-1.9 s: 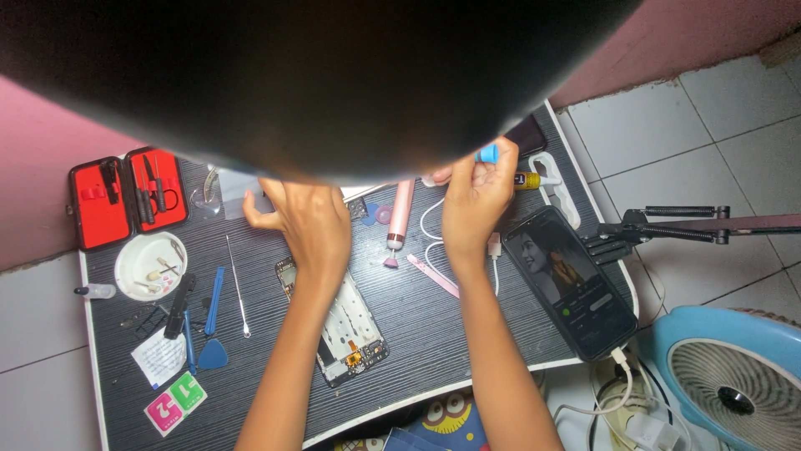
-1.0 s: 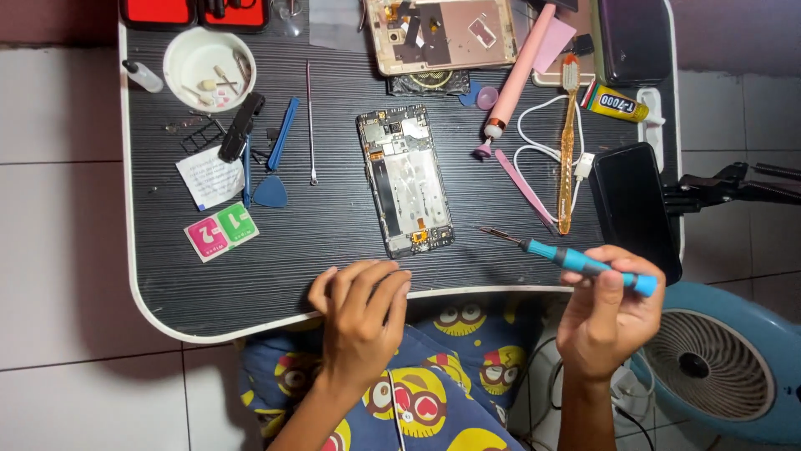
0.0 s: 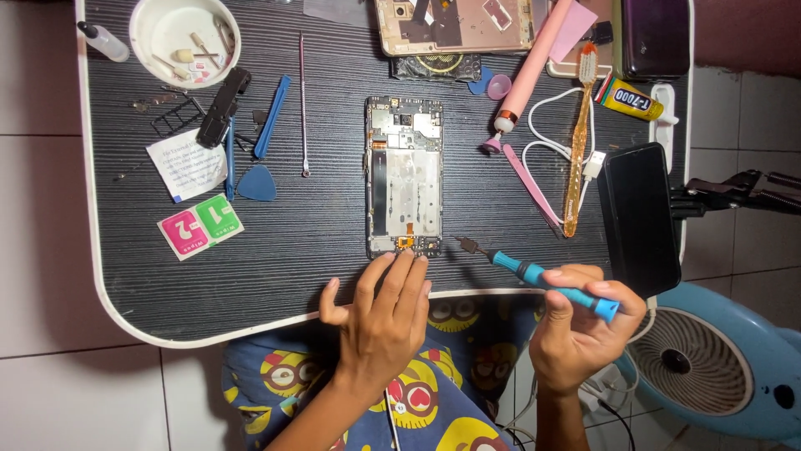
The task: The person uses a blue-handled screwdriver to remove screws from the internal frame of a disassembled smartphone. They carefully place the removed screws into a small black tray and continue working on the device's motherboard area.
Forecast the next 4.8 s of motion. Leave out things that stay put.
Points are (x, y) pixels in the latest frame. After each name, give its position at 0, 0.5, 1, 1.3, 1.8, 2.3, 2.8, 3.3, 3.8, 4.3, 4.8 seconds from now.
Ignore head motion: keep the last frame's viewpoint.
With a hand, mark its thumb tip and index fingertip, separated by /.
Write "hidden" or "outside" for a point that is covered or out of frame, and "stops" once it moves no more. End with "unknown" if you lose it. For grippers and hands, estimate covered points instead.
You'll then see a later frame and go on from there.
blue-handled screwdriver: (536, 274) (534, 274) (525, 277) (530, 276) (534, 271) (527, 269) (517, 265) (517, 266) (517, 265) (514, 266) (509, 266)
left hand: (424, 281)/(425, 263) (411, 280)/(426, 254) (414, 266)/(425, 256) (413, 264)/(424, 256) (409, 262)/(422, 262) (409, 264)/(425, 259) (404, 271)/(419, 256) (400, 267)/(414, 254) stops
right hand: (555, 291)/(593, 291) (558, 284)/(595, 284) (549, 284)/(584, 281) (553, 284)/(590, 281) (560, 277)/(597, 276) (555, 273)/(587, 272) (545, 270)/(576, 266) (545, 270)/(577, 268) (543, 269)/(576, 267) (541, 270)/(574, 270) (534, 271)/(568, 271)

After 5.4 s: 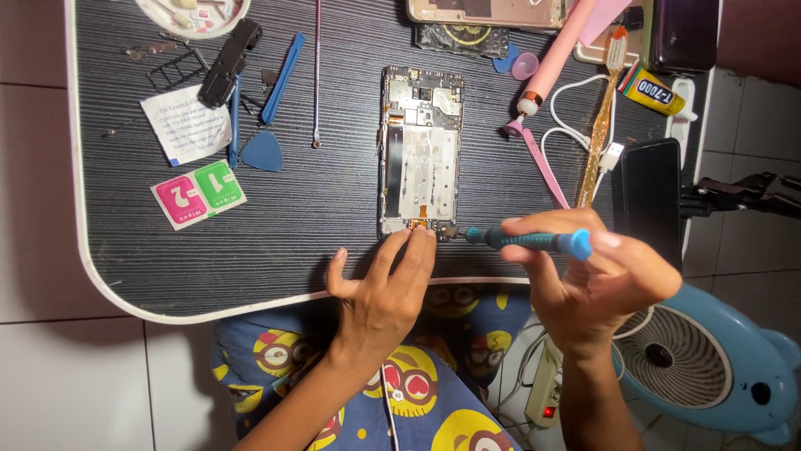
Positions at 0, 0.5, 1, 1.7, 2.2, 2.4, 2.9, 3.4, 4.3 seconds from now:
blue-handled screwdriver: (513, 238) (496, 251) (502, 248) (514, 244) (518, 233) (524, 242) (514, 247) (529, 246) (509, 239)
left hand: (415, 245)/(429, 238) (422, 249)/(432, 237) (424, 249)/(435, 238) (412, 257)/(439, 232) stops
right hand: (525, 236)/(599, 243) (479, 264)/(536, 265) (466, 260)/(544, 258) (493, 260)/(552, 254) (514, 258)/(556, 245) (506, 258)/(566, 257) (497, 266)/(538, 261) (536, 262)/(556, 264) (472, 254)/(537, 244)

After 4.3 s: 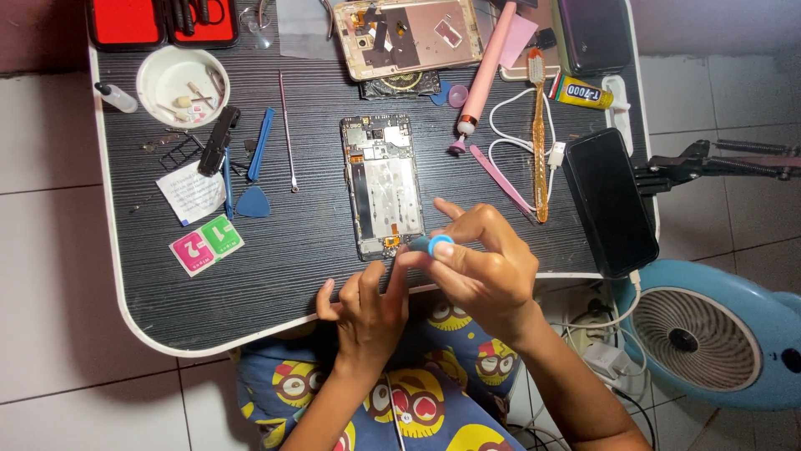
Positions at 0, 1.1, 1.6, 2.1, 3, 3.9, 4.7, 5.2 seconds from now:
blue-handled screwdriver: (429, 246) (439, 245) (749, 259) (689, 229) (627, 247) (447, 302) (605, 267) (559, 253)
left hand: (395, 269)/(404, 254) (392, 275)/(401, 254) (379, 277)/(393, 257) (375, 283)/(391, 260) (392, 282)/(402, 263) (402, 278)/(389, 266) (399, 281)/(417, 263) (394, 279)/(416, 264)
right hand: (410, 264)/(442, 245) (429, 249)/(454, 247) (731, 265)/(795, 252) (680, 231)/(699, 186) (615, 247)/(619, 214) (463, 301)/(428, 261) (599, 262)/(581, 251) (592, 253)/(606, 247)

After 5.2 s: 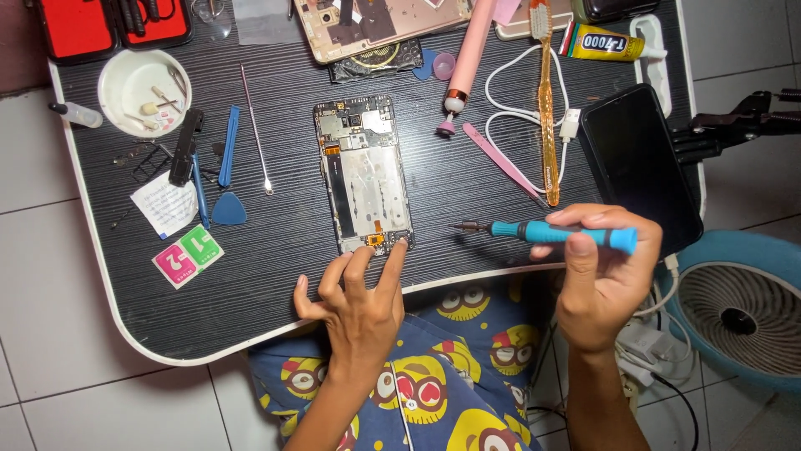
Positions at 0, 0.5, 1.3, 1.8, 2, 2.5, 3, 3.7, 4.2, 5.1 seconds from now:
blue-handled screwdriver: (543, 232) (523, 222) (508, 226) (508, 224) (505, 223) (505, 222) (506, 219) (571, 186) outside outside
left hand: (383, 263)/(403, 248) (399, 265)/(398, 249) (393, 265)/(372, 254) (419, 267)/(406, 247) (418, 267)/(405, 247) (414, 263)/(405, 244) (350, 271)/(348, 275) (308, 248)/(328, 231) (301, 245)/(328, 233) (303, 236)/(329, 224)
right hand: (579, 231)/(596, 223) (568, 217)/(573, 210) (556, 215)/(559, 205) (556, 213)/(559, 205) (551, 214)/(557, 206) (554, 211)/(558, 203) (554, 208)/(558, 199) (615, 188)/(629, 182) outside outside

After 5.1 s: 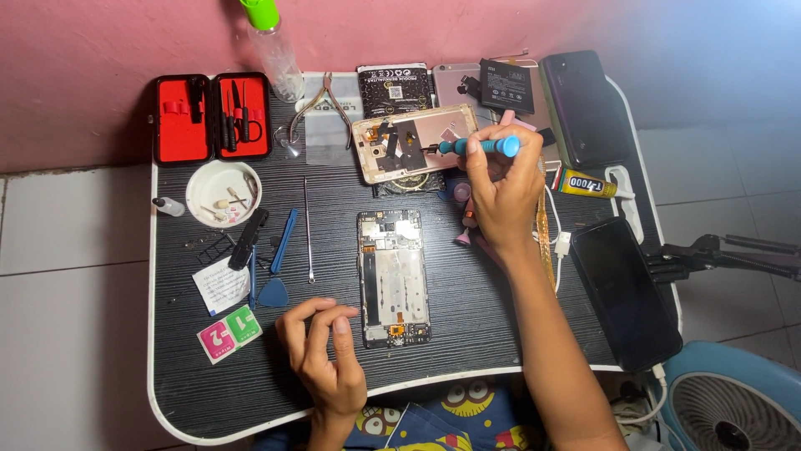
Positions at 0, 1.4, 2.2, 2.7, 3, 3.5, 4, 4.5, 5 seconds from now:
blue-handled screwdriver: (466, 147) (488, 136) (502, 135) (502, 135) (499, 136) (504, 136) (511, 133) (513, 128) (518, 126)
left hand: (336, 321)/(356, 311) (424, 147)/(417, 138) (418, 147)/(414, 143) (440, 149)/(428, 131) (438, 147)/(431, 132) (418, 141)/(427, 126) (404, 148)/(422, 139) (410, 144)/(418, 106) (406, 145)/(420, 108)
right hand: (475, 142)/(493, 141) (510, 125)/(526, 127) (526, 124)/(543, 125) (534, 124)/(550, 130) (531, 125)/(547, 134) (538, 127)/(550, 136) (545, 123)/(557, 132) (546, 120)/(559, 121) (554, 119)/(569, 111)

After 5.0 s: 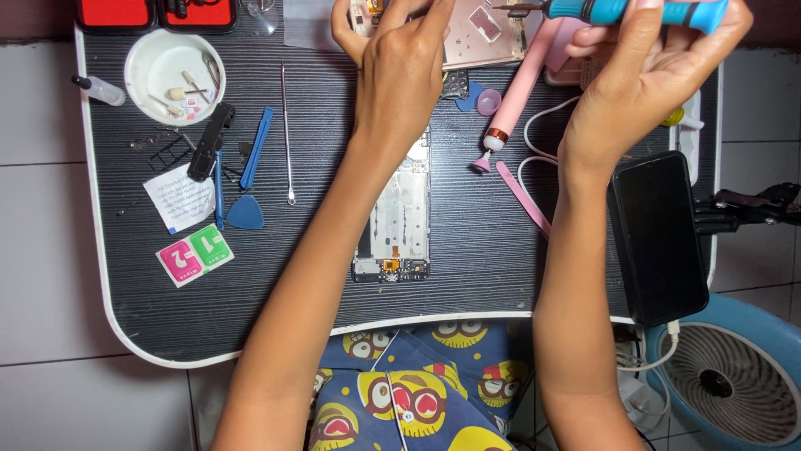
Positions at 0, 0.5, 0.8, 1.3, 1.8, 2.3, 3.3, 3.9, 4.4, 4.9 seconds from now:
blue-handled screwdriver: (603, 9) (608, 12) (725, 23) (699, 14) (670, 5) outside (566, 16) (575, 19) (596, 170) (545, 270)
left hand: (433, 34)/outside (421, 16)/outside (422, 127)/(409, 144) (426, 279)/(423, 266) (428, 279)/(423, 263) (420, 282)/(421, 262) (420, 279)/(424, 260) (418, 284)/(423, 261) (420, 284)/(430, 261) (429, 290)/(425, 267)
right hand: (663, 0)/outside outside outside (654, 6)/outside outside outside/(695, 2) outside/(621, 2) outside/(636, 5) (662, 145)/(639, 156) (577, 272)/(606, 267)

